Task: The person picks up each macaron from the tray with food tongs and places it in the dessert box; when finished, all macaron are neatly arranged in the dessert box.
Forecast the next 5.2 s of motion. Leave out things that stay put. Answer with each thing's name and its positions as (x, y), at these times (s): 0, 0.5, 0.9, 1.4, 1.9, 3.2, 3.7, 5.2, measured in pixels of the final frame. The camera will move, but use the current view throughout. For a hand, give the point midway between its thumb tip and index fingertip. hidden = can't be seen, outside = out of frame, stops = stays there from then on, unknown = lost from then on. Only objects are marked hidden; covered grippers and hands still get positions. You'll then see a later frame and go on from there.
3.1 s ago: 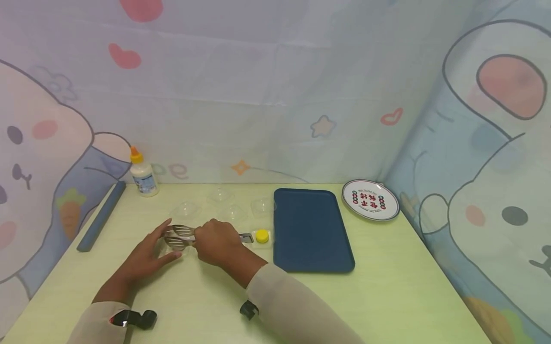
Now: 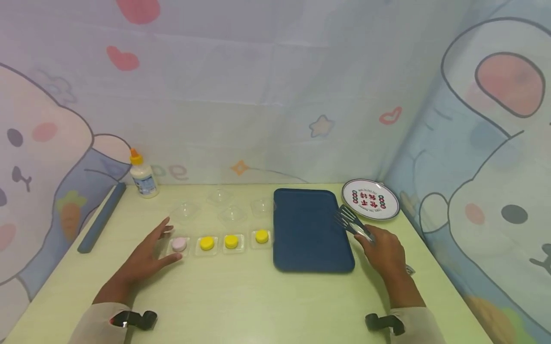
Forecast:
metal food tongs: (374, 241) (387, 242) stops
right hand: (354, 227) (368, 229) (371, 232) (369, 234) (352, 224) (296, 199) (284, 198) (273, 198)

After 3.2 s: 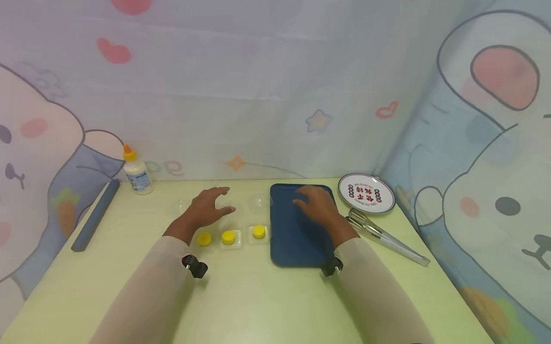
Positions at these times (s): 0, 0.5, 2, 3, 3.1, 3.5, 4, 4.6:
clear plastic dome lid: (259, 201) (259, 201) (259, 202) (261, 199) (262, 200) (261, 201) (260, 206) (259, 216)
left hand: (233, 197) (243, 194) (252, 193) (251, 190) (252, 190) (255, 194) (253, 203) (252, 212)
right hand: (292, 195) (280, 194) (270, 194) (270, 192) (269, 193) (267, 197) (266, 203) (265, 213)

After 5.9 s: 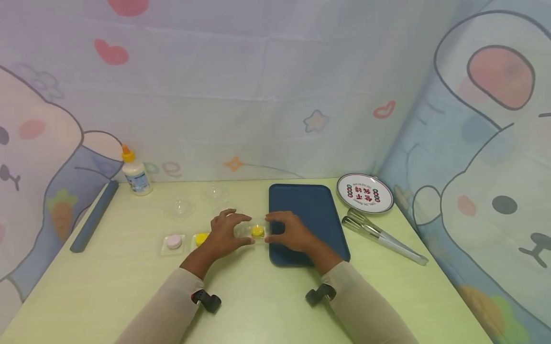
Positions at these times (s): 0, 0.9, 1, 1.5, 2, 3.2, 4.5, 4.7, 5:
left hand: (252, 226) (252, 227) (251, 228) (250, 225) (231, 211) (223, 207) (222, 204) stops
right hand: (265, 225) (265, 226) (265, 226) (265, 225) (261, 218) (246, 206) (237, 202) (239, 198) (242, 196)

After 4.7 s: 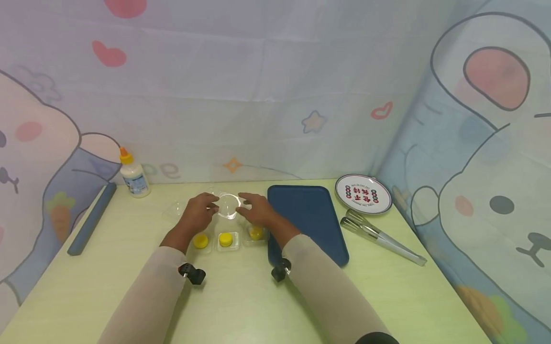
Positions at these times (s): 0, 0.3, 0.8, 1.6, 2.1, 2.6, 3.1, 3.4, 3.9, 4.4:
clear plastic dome lid: (227, 205) (230, 204) (230, 204) (228, 208) (228, 209) (228, 213) (226, 219) (227, 224) (225, 233) (227, 236)
left hand: (221, 203) (223, 201) (221, 195) (220, 205) (222, 207) (223, 211) (223, 215) (223, 221) (223, 229) (224, 232)
right hand: (238, 200) (240, 197) (241, 196) (239, 201) (238, 205) (239, 210) (236, 215) (236, 221) (235, 229) (235, 231)

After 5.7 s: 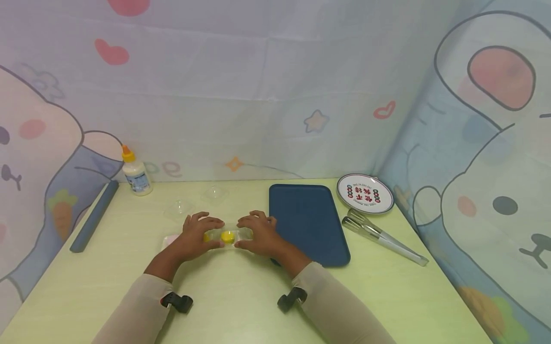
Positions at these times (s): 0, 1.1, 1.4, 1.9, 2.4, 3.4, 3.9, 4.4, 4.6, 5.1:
left hand: (226, 231) (213, 216) (210, 209) (212, 199) (212, 195) (211, 194) (212, 189) (211, 190) stops
right hand: (236, 231) (237, 221) (237, 217) (232, 208) (224, 202) (221, 196) (226, 195) (228, 197) stops

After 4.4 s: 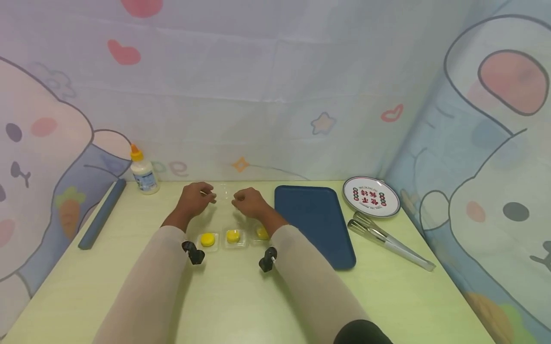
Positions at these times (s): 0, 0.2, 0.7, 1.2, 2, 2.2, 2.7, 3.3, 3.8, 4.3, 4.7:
clear plastic dome lid: (224, 196) (224, 198) (224, 201) (222, 204) (217, 205) (215, 208) (211, 215) (207, 227) (206, 236) stops
left hand: (217, 190) (216, 192) (215, 194) (214, 195) (213, 198) (212, 201) (208, 211) (206, 225) (204, 231) stops
right hand: (234, 197) (235, 198) (237, 199) (236, 201) (228, 203) (226, 207) (222, 215) (217, 225) (216, 231) stops

